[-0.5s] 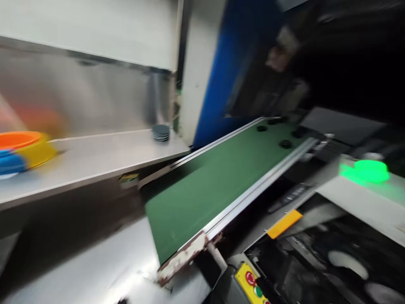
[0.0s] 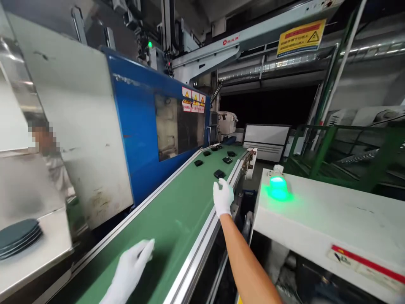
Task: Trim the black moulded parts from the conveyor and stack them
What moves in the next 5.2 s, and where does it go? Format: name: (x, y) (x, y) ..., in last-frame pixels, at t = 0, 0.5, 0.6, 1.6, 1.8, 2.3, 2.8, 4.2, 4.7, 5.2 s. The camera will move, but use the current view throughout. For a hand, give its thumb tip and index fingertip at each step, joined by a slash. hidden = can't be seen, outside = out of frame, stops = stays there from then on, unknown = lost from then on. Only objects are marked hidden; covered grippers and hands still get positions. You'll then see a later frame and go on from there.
black moulded part: (220, 174) (211, 175) (210, 176) hidden hidden hidden hidden hidden hidden hidden
left hand: (165, 229)/(160, 243) (204, 157)/(203, 160) (208, 160)/(204, 162) unknown
right hand: (217, 185)/(219, 182) (215, 175)/(216, 172) (214, 177)/(213, 174) unknown

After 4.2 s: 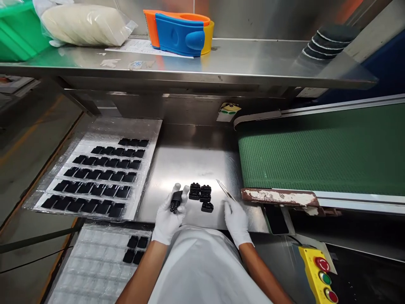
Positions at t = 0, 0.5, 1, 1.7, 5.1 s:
cream-handled trimming knife: (226, 192) (228, 204) (215, 235) (205, 231) hidden
black moulded part: (177, 200) (197, 206) (199, 229) (196, 228) hidden
left hand: (176, 191)/(178, 185) (203, 216)/(197, 197) (215, 264)/(210, 229) (211, 265)/(207, 228) outside
right hand: (225, 204)/(223, 199) (226, 205)/(217, 210) (233, 239)/(215, 223) (232, 232)/(209, 221) outside

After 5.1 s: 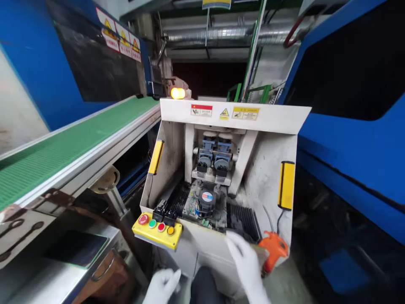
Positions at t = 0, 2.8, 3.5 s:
left hand: (183, 250)/(178, 273) outside (185, 186)/(188, 173)
right hand: (227, 237)/(224, 230) (94, 301)/(91, 287) (204, 184)/(207, 172)

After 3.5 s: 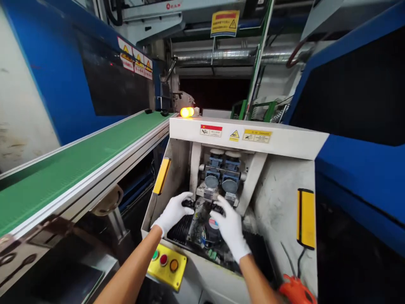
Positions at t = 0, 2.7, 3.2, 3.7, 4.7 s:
left hand: (191, 214)/(194, 197) (174, 258)/(172, 246) (164, 268)/(168, 240) unknown
right hand: (212, 212)/(215, 197) (216, 229)/(214, 216) unknown

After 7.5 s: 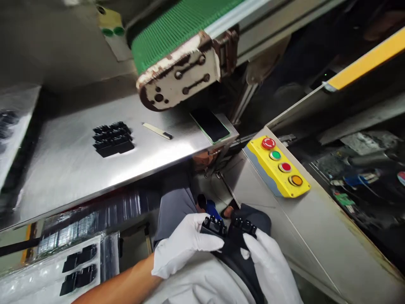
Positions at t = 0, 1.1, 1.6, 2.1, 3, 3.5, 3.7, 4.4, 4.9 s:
black moulded part: (213, 228) hidden (281, 242) (213, 208) (209, 207) (207, 209) (206, 207) (215, 205) (211, 213)
black moulded part: (243, 231) hidden (186, 136) stops
orange air blow gun: outside outside outside outside (277, 274) (273, 277) (273, 275) (292, 290) outside
right hand: (245, 231)/(240, 229) outside unknown

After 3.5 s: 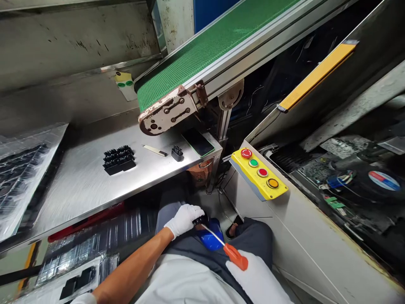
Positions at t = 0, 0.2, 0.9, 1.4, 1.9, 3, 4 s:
black moulded part: (201, 220) (199, 217) (205, 213) (198, 219) (206, 230) (222, 256) (221, 261)
orange air blow gun: (235, 256) (233, 252) (247, 262) outside stops
left hand: (197, 220)/(203, 220) (197, 220)/(200, 219) (207, 205)/(208, 207) (205, 217)/(208, 218) (211, 233)/(206, 238) (224, 255)/(221, 274) (223, 259)/(219, 283)
right hand: (231, 260)/(232, 265) (229, 257)/(232, 266) (236, 268)/(236, 274) unknown

